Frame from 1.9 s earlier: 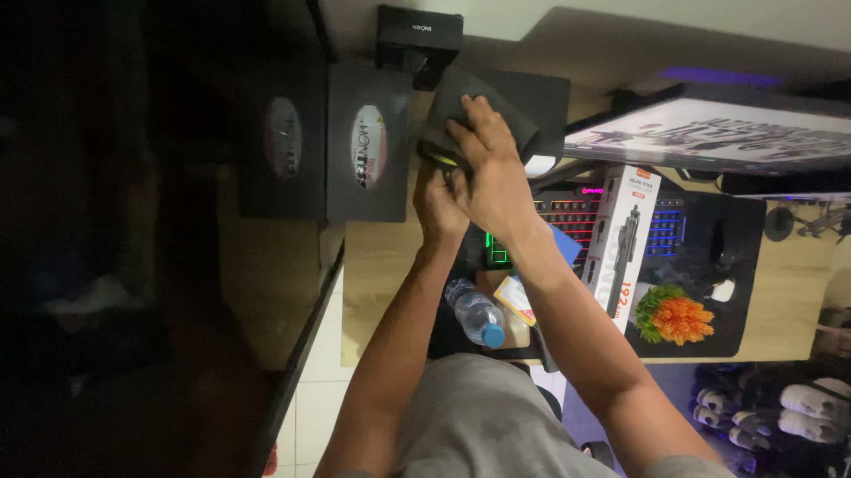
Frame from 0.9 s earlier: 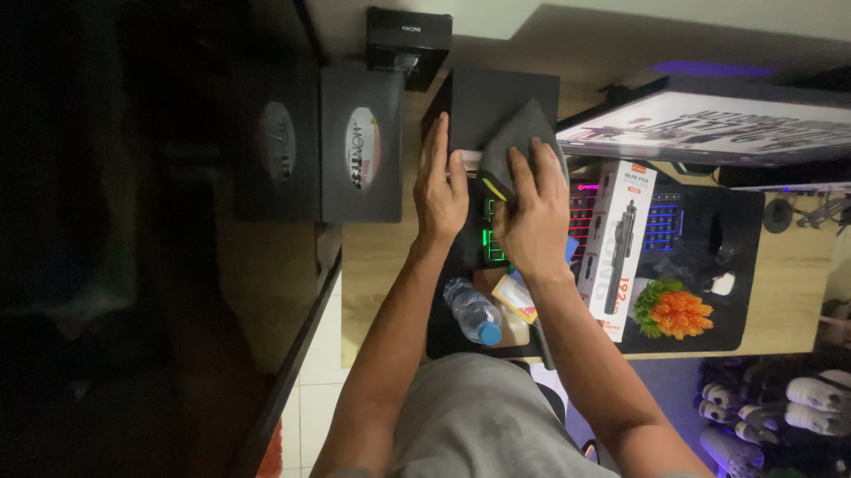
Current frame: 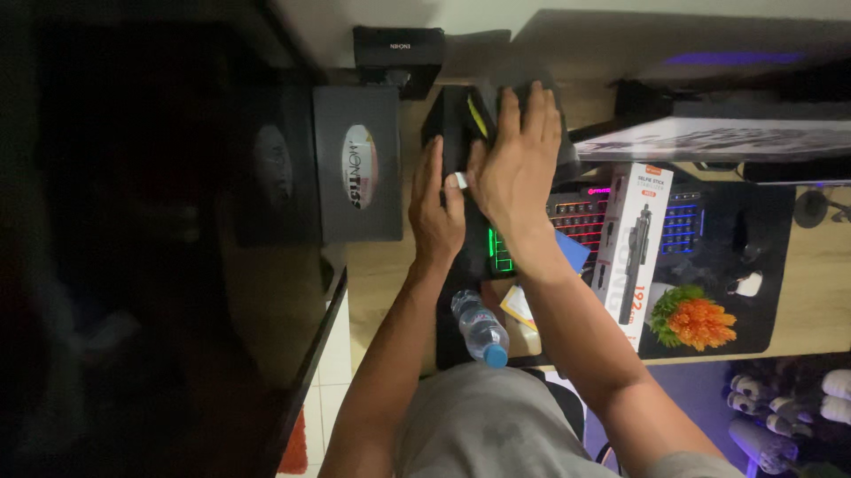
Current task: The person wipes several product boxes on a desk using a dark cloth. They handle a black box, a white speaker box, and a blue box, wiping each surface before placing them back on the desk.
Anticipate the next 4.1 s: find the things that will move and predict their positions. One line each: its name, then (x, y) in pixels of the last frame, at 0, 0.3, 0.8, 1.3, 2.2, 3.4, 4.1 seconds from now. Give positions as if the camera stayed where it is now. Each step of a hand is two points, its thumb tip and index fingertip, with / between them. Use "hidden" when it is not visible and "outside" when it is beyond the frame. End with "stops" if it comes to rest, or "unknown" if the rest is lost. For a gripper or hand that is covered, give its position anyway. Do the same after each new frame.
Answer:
dark grey cloth with yellow trim: (521, 122) (501, 106) (475, 114) (449, 177) (412, 158) (421, 147) (421, 145)
left hand: (448, 179)/(435, 140) (450, 179)/(438, 141) (452, 176)/(444, 143) (422, 216)/(408, 182) (424, 204)/(398, 167) (427, 162)/(432, 157) (427, 149)/(432, 148)
right hand: (481, 146)/(511, 91) (469, 125)/(484, 72) (451, 156)/(444, 98) (465, 214)/(451, 179) (488, 155)/(482, 129) (486, 147)/(478, 118) (486, 147)/(478, 117)

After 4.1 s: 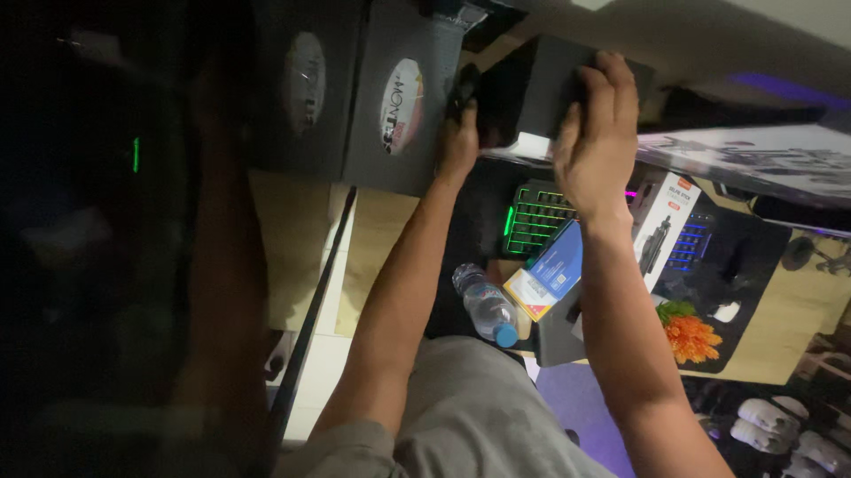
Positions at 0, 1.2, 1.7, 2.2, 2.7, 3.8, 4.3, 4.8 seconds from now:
dark grey cloth with yellow trim: (463, 93) (516, 68) (473, 82) (456, 93) (455, 126) (521, 101) (496, 71) (461, 88)
left hand: (472, 99)/(470, 100) (517, 94)/(519, 72) (485, 80)/(495, 84) (462, 96)/(462, 100) (460, 131)/(452, 125) (542, 138)/(518, 87) (500, 86)/(503, 76) (469, 96)/(470, 91)

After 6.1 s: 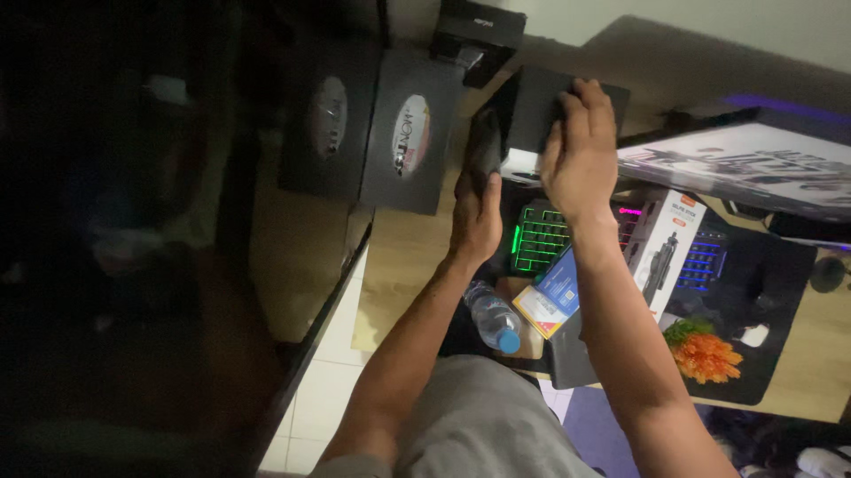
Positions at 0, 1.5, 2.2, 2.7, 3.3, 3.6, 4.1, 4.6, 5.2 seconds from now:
dark grey cloth with yellow trim: (485, 149) (467, 118) (463, 145) (471, 156) (514, 114) (522, 81) (481, 105) (465, 112) (467, 135)
left hand: (494, 176)/(476, 155) (472, 131)/(472, 131) (473, 157)/(468, 142) (482, 172)/(480, 160) (528, 149)/(510, 105) (522, 120)/(514, 79) (478, 118)/(489, 123) (473, 120)/(474, 131) (473, 142)/(468, 136)

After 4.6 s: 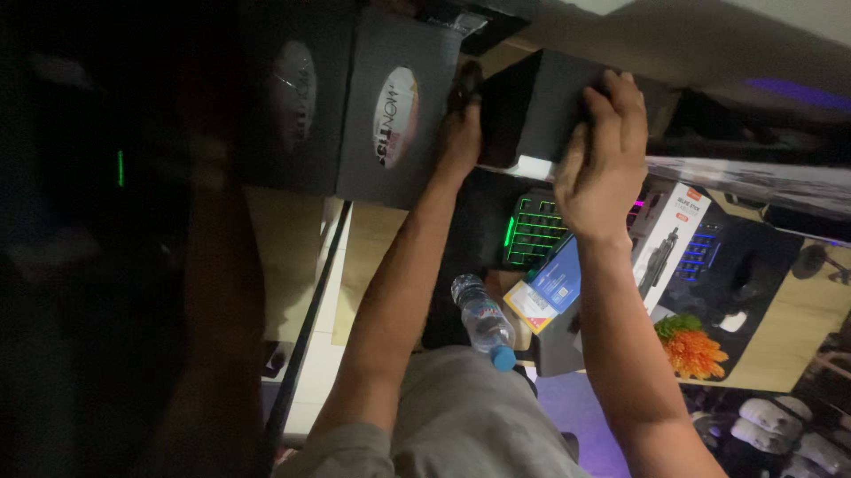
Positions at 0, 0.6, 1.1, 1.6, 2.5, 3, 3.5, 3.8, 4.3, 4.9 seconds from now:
dark grey cloth with yellow trim: (465, 85) (471, 126) (475, 202) (528, 354) (602, 350) (694, 271) (656, 212) (617, 211) (563, 213) (617, 227)
left hand: (475, 97)/(475, 106) (480, 138)/(471, 124) (448, 196)/(463, 169) (478, 331)/(503, 299) (555, 339)/(553, 302) (602, 147)/(593, 82) (618, 119)/(630, 42) (623, 130)/(633, 53) (629, 146)/(631, 67) (639, 154)/(650, 69)
right hand: (584, 130)/(590, 92) (588, 134)/(597, 98) (618, 156)/(620, 125) (563, 389)/(545, 340) (612, 403)/(622, 364) (658, 294)/(724, 275) (613, 230)/(670, 203) (578, 243)/(629, 204) (530, 253)/(563, 210) (587, 253)/(625, 230)

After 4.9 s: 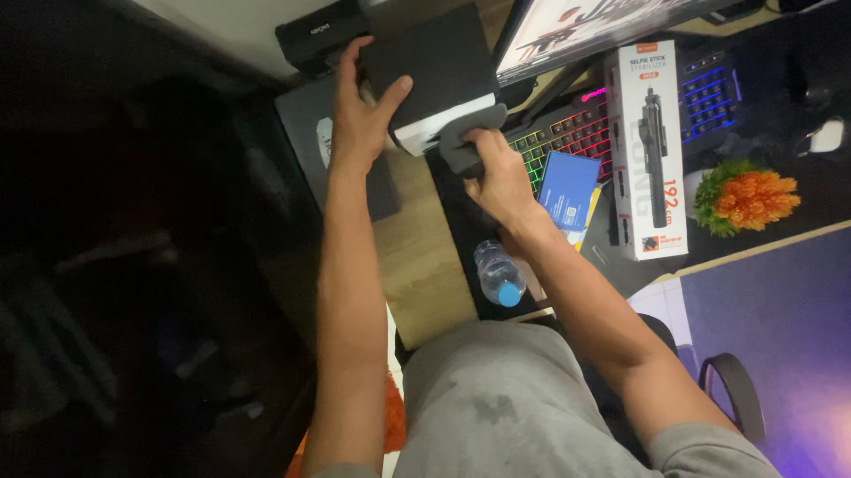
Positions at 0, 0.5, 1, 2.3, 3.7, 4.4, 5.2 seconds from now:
dark grey cloth with yellow trim: (469, 138) (485, 138) (483, 136) (412, 174) (476, 146) (439, 161) (475, 145)
right hand: (472, 172)/(469, 136) (481, 155)/(488, 135) (479, 146)/(483, 134) (417, 182)/(416, 170) (473, 149)/(479, 138) (438, 172)/(443, 159) (473, 141)/(482, 138)

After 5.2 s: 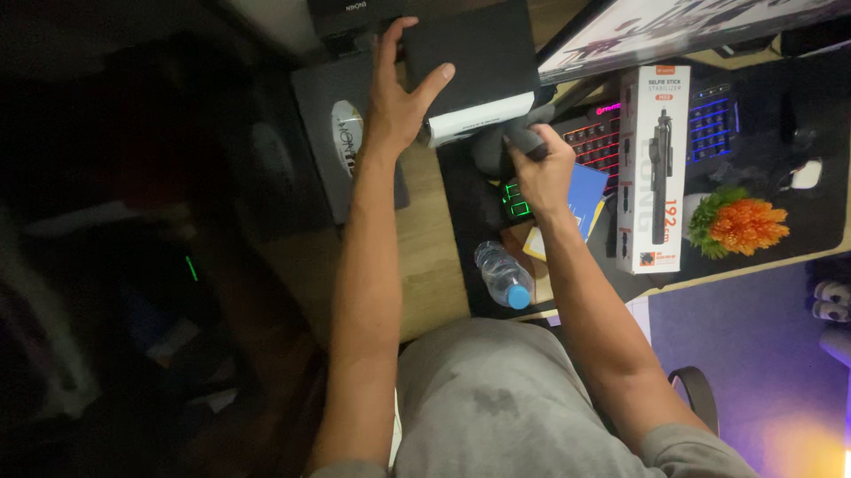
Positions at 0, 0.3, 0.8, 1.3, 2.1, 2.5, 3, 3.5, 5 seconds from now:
dark grey cloth with yellow trim: (508, 143) (505, 147) (482, 156) (473, 176) (576, 280) (645, 291) (619, 289) (563, 253) (477, 172)
clear water bottle with blue cap: (503, 275) (503, 275) (503, 275) (503, 275) (503, 275) (503, 275) (491, 309) (464, 328) (462, 310)
left hand: (450, 76)/(413, 21) (455, 75)/(418, 22) (457, 80)/(421, 26) (441, 65)/(398, 16) (540, 296)/(533, 252) (539, 352)/(528, 284) (513, 337)/(509, 296) (481, 355)/(471, 313) (480, 129)/(475, 91)
right hand: (507, 139)/(517, 137) (495, 148)/(502, 140) (472, 165)/(482, 160) (479, 180)/(484, 153) (595, 284)/(613, 256) (683, 291)/(692, 271) (630, 287)/(643, 269) (571, 249)/(581, 239) (464, 192)/(490, 166)

